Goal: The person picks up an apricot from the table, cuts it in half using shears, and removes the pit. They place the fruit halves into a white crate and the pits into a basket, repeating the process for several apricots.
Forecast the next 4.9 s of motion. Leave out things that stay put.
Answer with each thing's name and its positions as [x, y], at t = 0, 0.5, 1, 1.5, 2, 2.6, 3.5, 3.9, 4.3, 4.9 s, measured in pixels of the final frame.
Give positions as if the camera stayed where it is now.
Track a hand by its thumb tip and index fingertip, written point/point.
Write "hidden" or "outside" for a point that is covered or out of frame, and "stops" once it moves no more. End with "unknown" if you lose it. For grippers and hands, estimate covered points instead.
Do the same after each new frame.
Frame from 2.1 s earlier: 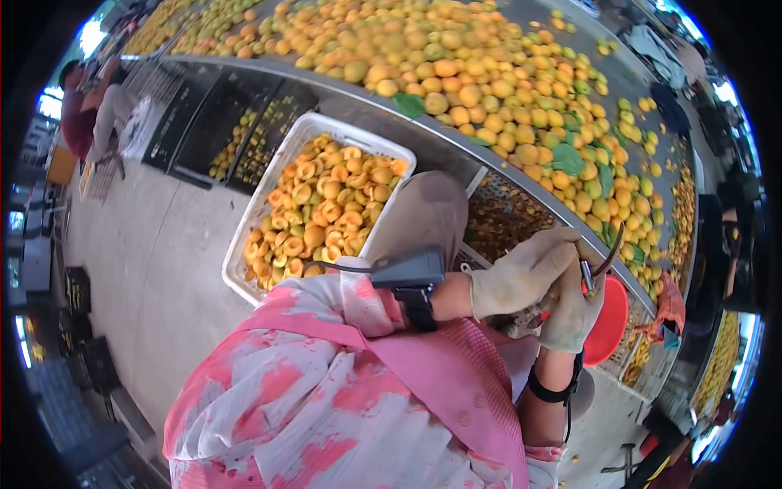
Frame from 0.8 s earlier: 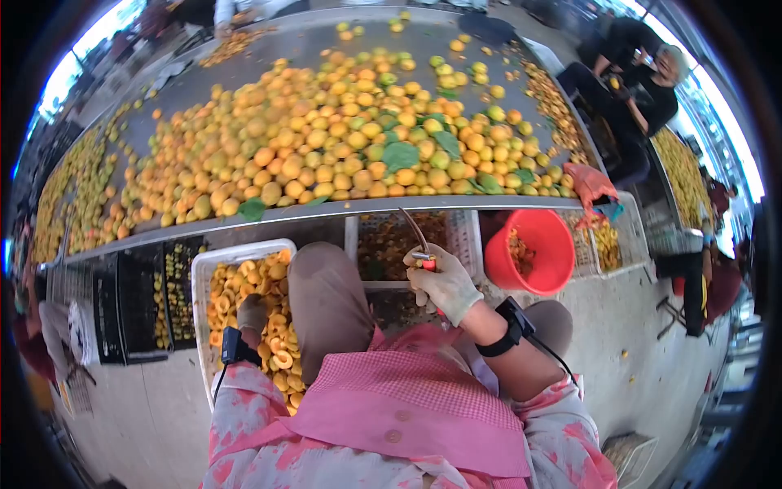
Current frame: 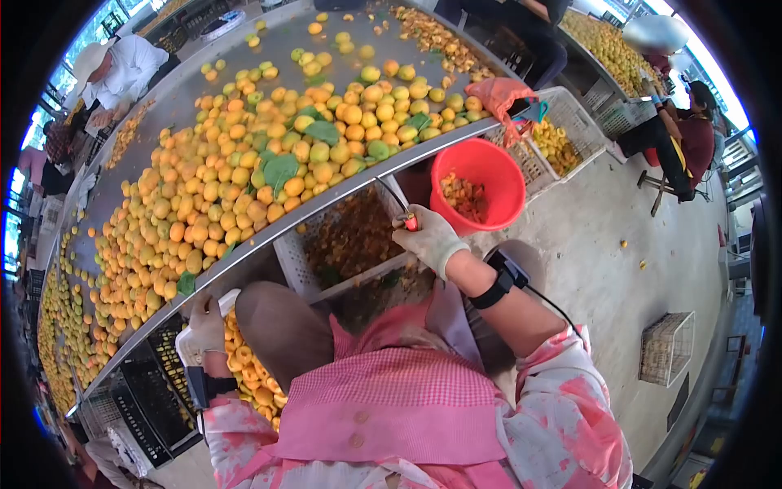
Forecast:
red-handled curved knife: [409, 219] [438, 188] [405, 197] [396, 205] [389, 210] [397, 213] [379, 220] [381, 225] [375, 233] [361, 236]
broad green leaf: [280, 171] [280, 171] [280, 171] [262, 168] [175, 227] stops
left hand: [212, 301]/[211, 299] [238, 231]/[235, 226] [275, 190]/[259, 174] [256, 181]/[248, 175] [208, 191]/[202, 178] [282, 146]/[275, 141] [281, 187]/[266, 174] [259, 211]/[251, 197] [192, 203]/[187, 197] [194, 166]/[185, 160]
right hand: [395, 236]/[396, 228] [423, 208]/[424, 199] [389, 210]/[385, 200] [383, 214]/[382, 205] [377, 222]/[374, 214] [384, 225]/[383, 214] [381, 227]/[378, 220] [369, 236]/[370, 227] [364, 242]/[366, 234] [351, 242]/[352, 233]

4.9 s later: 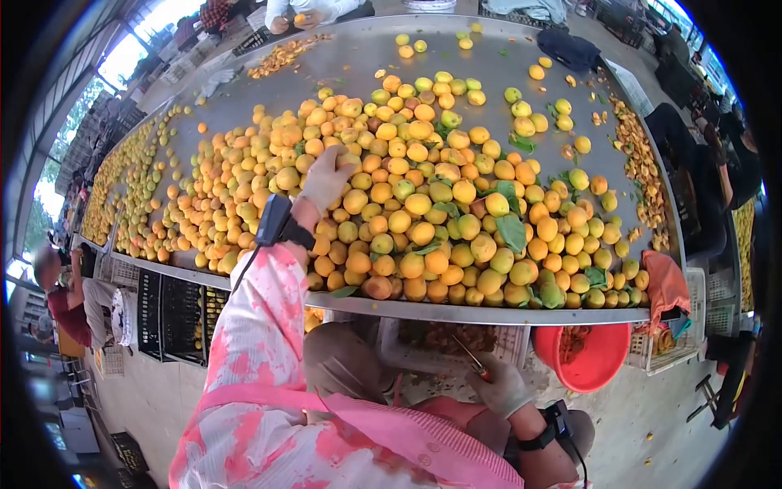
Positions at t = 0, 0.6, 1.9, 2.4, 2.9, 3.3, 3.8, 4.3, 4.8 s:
red-handled curved knife: [481, 370] [499, 392] [535, 488] outside outside outside outside outside [550, 487]
blemished yellow-green apricot: [347, 163] [447, 318] [499, 453] [501, 470] [486, 488] outside outside outside [517, 479]
left hand: [350, 165]/[342, 148] [432, 332]/[450, 288] [490, 475]/[516, 429] [486, 488]/[524, 448] outside/[512, 470] outside/[512, 476] outside/[519, 482] outside outside/[541, 462]
right hand: [471, 374]/[475, 358] [482, 396]/[482, 369] outside/[555, 453] outside/[527, 484] outside outside outside outside outside/[547, 478]

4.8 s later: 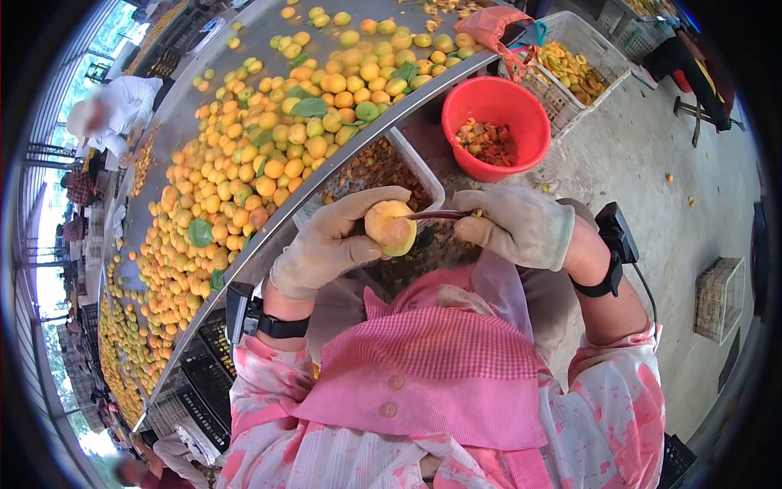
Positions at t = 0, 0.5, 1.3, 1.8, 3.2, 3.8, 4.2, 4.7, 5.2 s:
red-handled curved knife: [466, 215] [482, 170] [508, 152] [509, 163] [509, 158] [519, 175] [522, 179] [519, 175] [523, 158]
blemished yellow-green apricot: [390, 227] [432, 163] [462, 138] [460, 146] [461, 149] [472, 160] [473, 162] [474, 148] [484, 127]
left hand: [389, 256]/[402, 194] [436, 176]/[434, 145] [468, 154]/[460, 120] [471, 165]/[457, 128] [460, 155]/[466, 138] [461, 160]/[472, 139] [463, 169]/[478, 142] [475, 157]/[471, 131] [493, 144]/[477, 114]
right hand: [458, 235]/[459, 213] [483, 175]/[473, 170] [505, 137]/[507, 172] [508, 149]/[509, 188] [517, 146]/[502, 182] [519, 176]/[512, 180] [524, 179]/[514, 194] [521, 163]/[516, 200] [524, 147]/[520, 174]

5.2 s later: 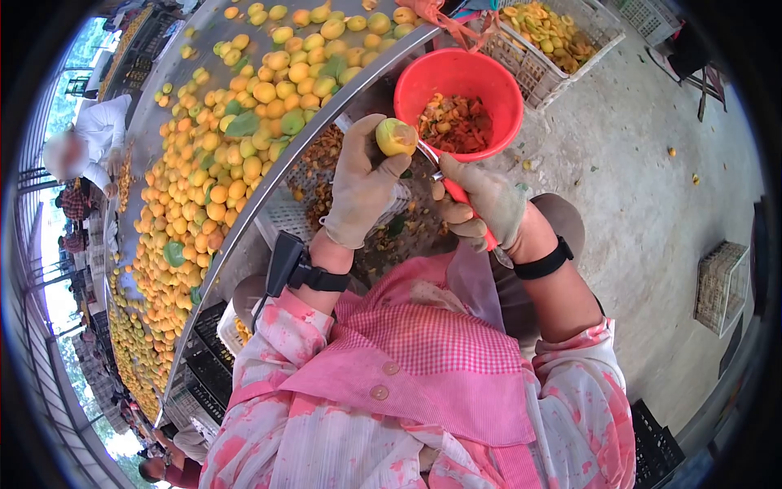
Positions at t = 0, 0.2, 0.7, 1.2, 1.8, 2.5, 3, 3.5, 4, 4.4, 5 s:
red-handled curved knife: [445, 172] [449, 159] [486, 111] [476, 123] [427, 193] [390, 257] [409, 263] [408, 238] [402, 247] [413, 220] [457, 140]
blemished yellow-green apricot: [396, 137] [404, 124] [439, 102] [410, 104] [377, 194] [298, 244] [315, 265] [323, 234] [336, 207] [367, 158] [430, 101]
left hand: [408, 157]/[387, 121] [420, 142]/[396, 110] [449, 115]/[434, 88] [412, 119]/[408, 87] [375, 221]/[373, 166] [263, 247]/[314, 206] [273, 262]/[341, 230] [298, 240]/[336, 202] [334, 224]/[328, 177] [381, 179]/[351, 137] [436, 117]/[429, 84]
right hand: [446, 157]/[441, 194] [453, 142]/[446, 176] [493, 97]/[487, 110] [464, 116]/[454, 141] [402, 200]/[382, 176] [368, 271]/[382, 252] [391, 281]/[404, 252] [388, 259]/[393, 234] [397, 238]/[398, 265] [426, 195]/[406, 236] [467, 126]/[461, 137]

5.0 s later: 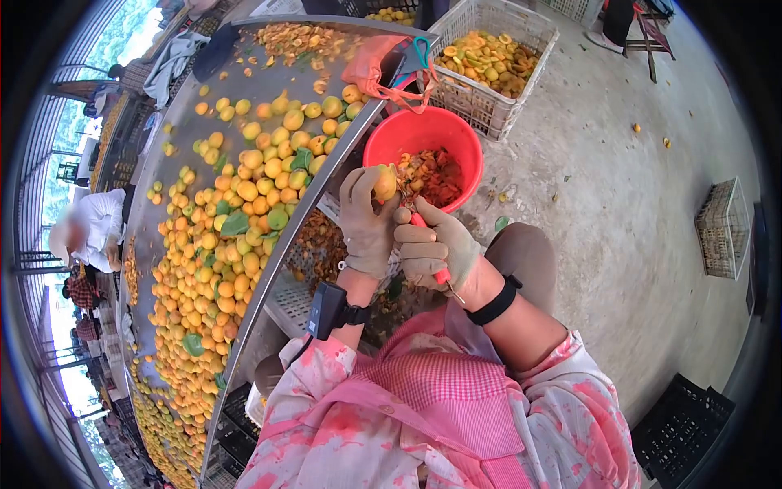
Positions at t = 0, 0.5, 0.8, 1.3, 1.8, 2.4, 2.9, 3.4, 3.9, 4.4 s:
red-handled curved knife: [413, 214] [416, 191] [432, 160] [360, 242] [300, 322] [289, 373] [287, 375] [295, 360] [299, 356] [303, 348]
blemished yellow-green apricot: [384, 183] [393, 179] [376, 199] [332, 267] [275, 331] [253, 364] [260, 368] [255, 358] [271, 343] [270, 345]
left hand: [394, 195]/[378, 170] [404, 195]/[392, 168] [383, 207]/[371, 188] [353, 285]/[323, 246] [291, 352]/[269, 309] [269, 383]/[248, 342] [272, 385]/[256, 347] [246, 373]/[261, 341] [264, 347]/[276, 328] [255, 351]/[270, 330]
right hand: [420, 197]/[414, 213] [420, 175]/[417, 185] [441, 145]/[420, 157] [338, 252]/[344, 249] [287, 329]/[283, 302] [285, 386]/[265, 338] [283, 386]/[262, 333] [291, 369]/[276, 322] [298, 357]/[287, 313] [294, 352]/[291, 313]

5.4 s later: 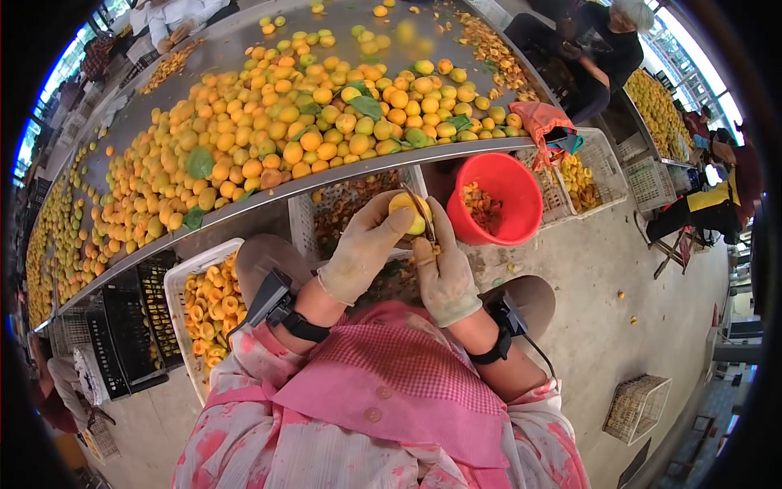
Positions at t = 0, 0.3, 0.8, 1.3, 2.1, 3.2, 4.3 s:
red-handled curved knife: [433, 240] [433, 240] [426, 246] [421, 246] [425, 240] [449, 241] [445, 240]
blemished yellow-green apricot: [408, 214] [411, 218] [403, 211] [399, 217] [408, 218] [386, 221] [412, 256]
left hand: [409, 207]/[417, 200] [412, 215]/[416, 206] [392, 201]/[414, 203] [404, 207]/[411, 206] [411, 222]/[410, 211] [390, 233]/[393, 211] [423, 281]/[412, 227]
right hand: [418, 240]/[438, 197] [420, 240]/[437, 199] [413, 249]/[433, 205] [407, 249]/[429, 203] [411, 242]/[425, 204] [425, 243]/[429, 213] [435, 262]/[419, 240]

